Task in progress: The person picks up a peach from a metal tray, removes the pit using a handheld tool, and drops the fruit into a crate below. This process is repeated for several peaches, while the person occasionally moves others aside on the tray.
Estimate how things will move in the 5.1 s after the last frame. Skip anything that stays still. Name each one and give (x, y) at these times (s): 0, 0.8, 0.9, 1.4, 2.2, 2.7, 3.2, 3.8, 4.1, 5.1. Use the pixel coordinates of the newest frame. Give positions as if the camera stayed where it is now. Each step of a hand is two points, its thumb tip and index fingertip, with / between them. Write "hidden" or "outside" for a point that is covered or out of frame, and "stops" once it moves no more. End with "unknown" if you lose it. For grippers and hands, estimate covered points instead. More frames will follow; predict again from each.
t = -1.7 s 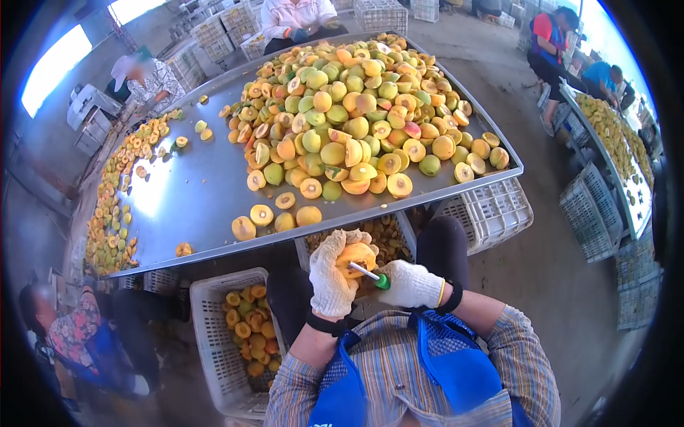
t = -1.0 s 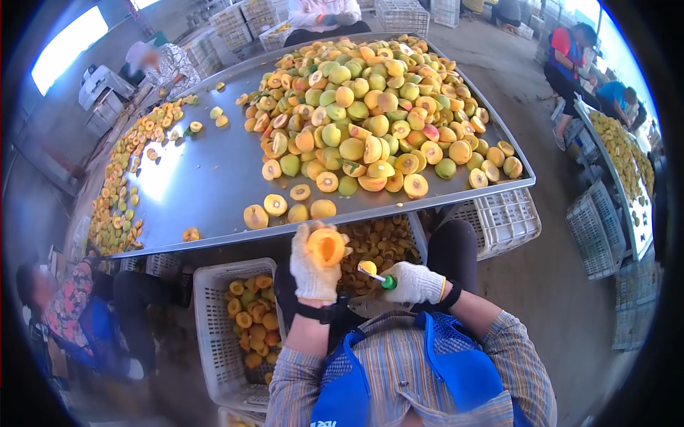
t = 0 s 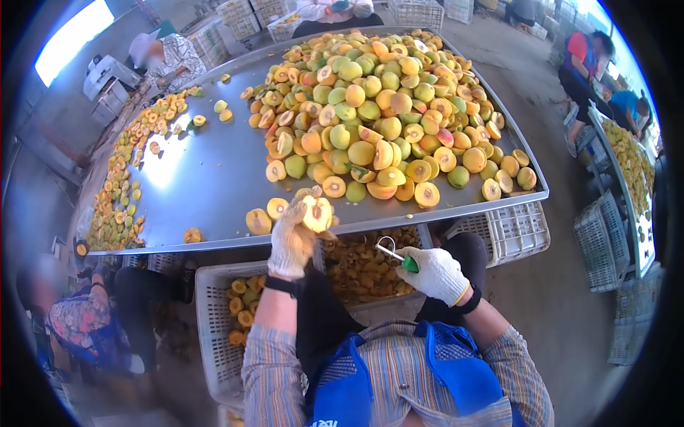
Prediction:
green-handled pitting tool: (400, 258) (378, 291) (380, 291) (380, 301) (375, 295) (373, 301) (381, 273) (378, 267) (373, 282) (376, 292)
yellow peach half: (316, 213) (362, 282) (367, 282) (371, 287) (366, 280) (340, 262) hidden hidden hidden hidden
yellow peach half: (300, 222) (300, 222) (300, 222) (300, 222) (300, 222) (300, 222) (300, 222) (301, 231) (342, 266) (359, 278)
left hand: (306, 205)/(321, 196) (339, 263)/(366, 257) (344, 260)/(368, 261) (363, 265)/(377, 269) (345, 251)/(370, 265) (307, 240)/(338, 246) (293, 233)/(273, 228) (279, 222)/(302, 209) (312, 251)/(344, 239) (321, 250)/(366, 254)
right hand: (399, 272)/(401, 257) (380, 302)/(377, 285) (384, 297)/(381, 286) (379, 314)/(378, 307) (374, 316)/(382, 307) (375, 323)/(369, 320) (386, 286)/(391, 277) (375, 284)/(377, 269) (372, 294)/(370, 274) (367, 320)/(366, 317)

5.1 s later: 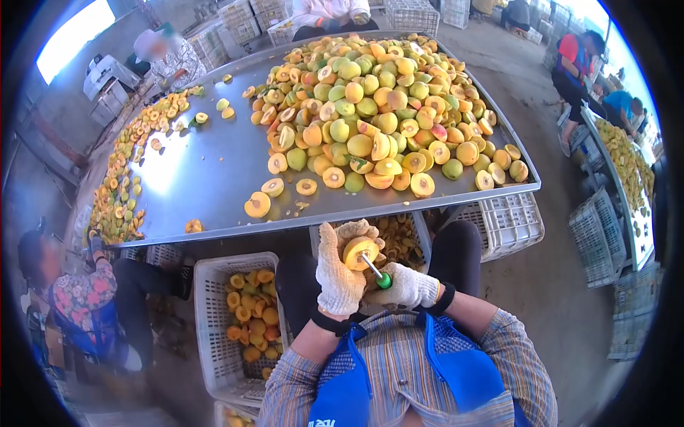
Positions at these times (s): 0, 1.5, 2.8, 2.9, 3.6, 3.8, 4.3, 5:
green-handled pitting tool: (376, 272) (378, 239) (383, 279) (378, 277) (391, 253) (386, 255) (377, 253) (375, 255)
small yellow peach half: (307, 187) (316, 197) (368, 259) (374, 261) hidden hidden hidden hidden
yellow peach half: (333, 177) (333, 177) (333, 177) (333, 177) (333, 177) (333, 177) (335, 198) (353, 244)
left hand: (324, 225)/(366, 231) (315, 191)/(323, 181) (351, 214)/(375, 251) (355, 212)/(374, 251) (263, 243)/(263, 249) (293, 214)/(279, 201) (339, 198)/(327, 188) (321, 218)/(354, 216)
right hand: (368, 300)/(367, 298) (373, 255)/(373, 242) (372, 305)/(360, 290) (376, 301)/(369, 286) (404, 259)/(409, 254) (400, 262)/(402, 256) (385, 260)/(383, 245) (375, 270)/(374, 243)

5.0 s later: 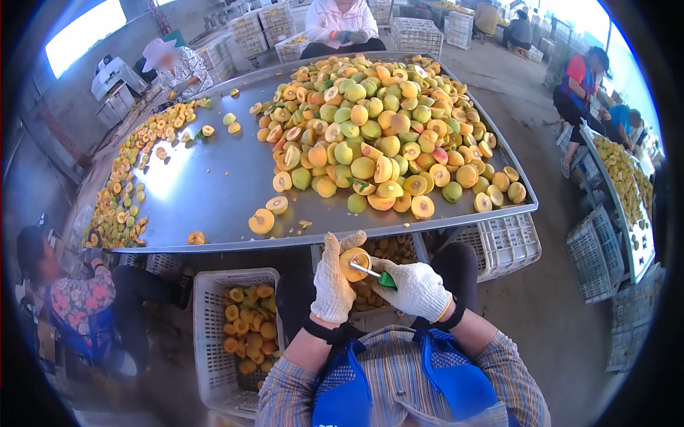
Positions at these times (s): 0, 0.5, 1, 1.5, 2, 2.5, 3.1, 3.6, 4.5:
green-handled pitting tool: (375, 274) (378, 282) (379, 286) (377, 282) (364, 286) (369, 280) (372, 282) (373, 298) (370, 297)
yellow peach half: (355, 264) (362, 269) (369, 277) (365, 271) (358, 268) (357, 269) (359, 272) (362, 279) (359, 280)
left hand: (325, 237)/(357, 237) (319, 242)/(367, 248) (345, 247)/(378, 264) (344, 236)/(376, 261) (326, 240)/(360, 252) (340, 245)/(364, 251) (335, 253)/(363, 251) (327, 243)/(366, 269) (327, 239)/(363, 267)
right hand: (375, 289)/(375, 262) (385, 289)/(382, 276) (389, 291)/(379, 284) (388, 287)/(386, 282) (360, 304)/(365, 297) (380, 282)/(377, 276) (381, 288)/(384, 284) (373, 318)/(379, 314) (372, 330)/(356, 322)

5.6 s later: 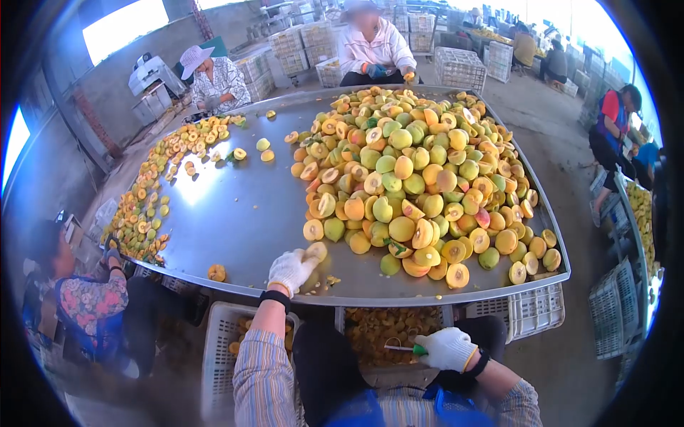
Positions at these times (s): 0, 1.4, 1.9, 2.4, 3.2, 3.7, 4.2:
green-handled pitting tool: (409, 349) (404, 330) (389, 362) (424, 345) (405, 363) stops
orange-yellow peach half: hidden hidden hidden (374, 331) (389, 354) (400, 364) (398, 360)
left hand: (318, 261)/(305, 261) (389, 293)/(384, 265) (323, 341)/(351, 331) (347, 312)/(381, 314) (367, 328)/(397, 334) (391, 335)/(408, 349) (386, 329)/(407, 345)
right hand: (422, 357)/(422, 347) (404, 344)/(405, 335) (389, 383)/(392, 369) (415, 364)/(419, 346) (411, 374)/(413, 355) (430, 368)/(426, 361) (422, 366)/(425, 362)

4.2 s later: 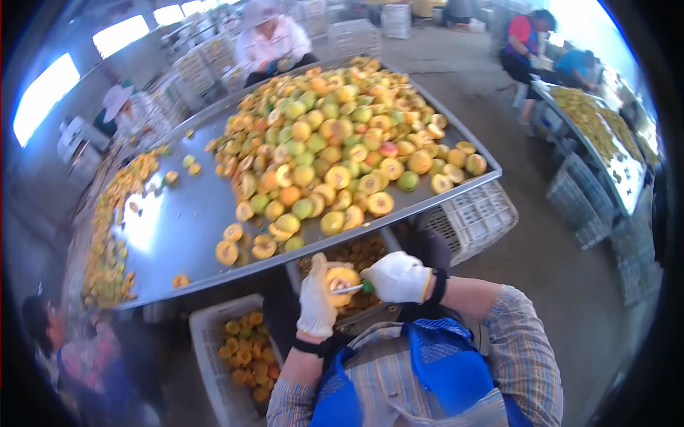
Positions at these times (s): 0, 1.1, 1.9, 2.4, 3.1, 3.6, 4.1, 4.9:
green-handled pitting tool: (357, 287) (342, 295) (347, 315) (340, 291) (352, 303) (335, 270) (341, 276) (353, 290)
orange-yellow peach half: (341, 284) (337, 283) (351, 311) (286, 269) hidden hidden hidden hidden
yellow peach half: (287, 224) (287, 224) (287, 224) (287, 224) (284, 236) (282, 247) (317, 268) (338, 277)
left hand: (315, 256)/(344, 269) (312, 255)/(337, 259) (337, 287)/(361, 281) (250, 262)/(275, 254) (303, 229)/(290, 206) (256, 235)/(280, 227) (289, 256)/(314, 248) (318, 260)/(333, 258)
right hand: (372, 287)/(375, 285) (358, 316)/(358, 312) (356, 342)/(355, 341) (361, 292)/(357, 289) (366, 303)/(362, 296) (336, 283)/(332, 268) (339, 291)/(341, 273) (352, 300)/(353, 295)

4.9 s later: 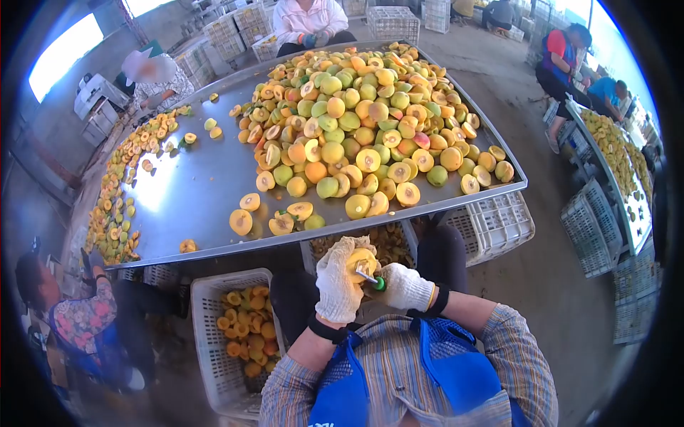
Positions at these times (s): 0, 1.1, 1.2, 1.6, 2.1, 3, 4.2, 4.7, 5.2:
green-handled pitting tool: (371, 279) (364, 286) (362, 279) (373, 261) (364, 281) (362, 259) (368, 285) (356, 274) (358, 276)
yellow peach half: (361, 264) (354, 267) (351, 254) hidden hidden hidden hidden hidden hidden
yellow peach half with leaf: (281, 223) (281, 223) (281, 223) (281, 223) (288, 222) (339, 249) (359, 262) (343, 257) (344, 257)
left hand: (344, 244)/(359, 243) (332, 234)/(355, 249) (321, 225)/(348, 234) (244, 264)/(236, 264) (291, 222)/(283, 212) (313, 234)/(333, 227) (340, 231)/(365, 247) (310, 230)/(338, 237) (310, 228)/(340, 239)
right hand: (368, 289)/(369, 284) (360, 313)/(354, 311) (362, 307)/(360, 307) (384, 273)/(390, 269) (374, 286)/(379, 280) (360, 272)/(363, 254) (361, 310)/(356, 306) (360, 286)/(368, 278) (363, 285)/(369, 281)

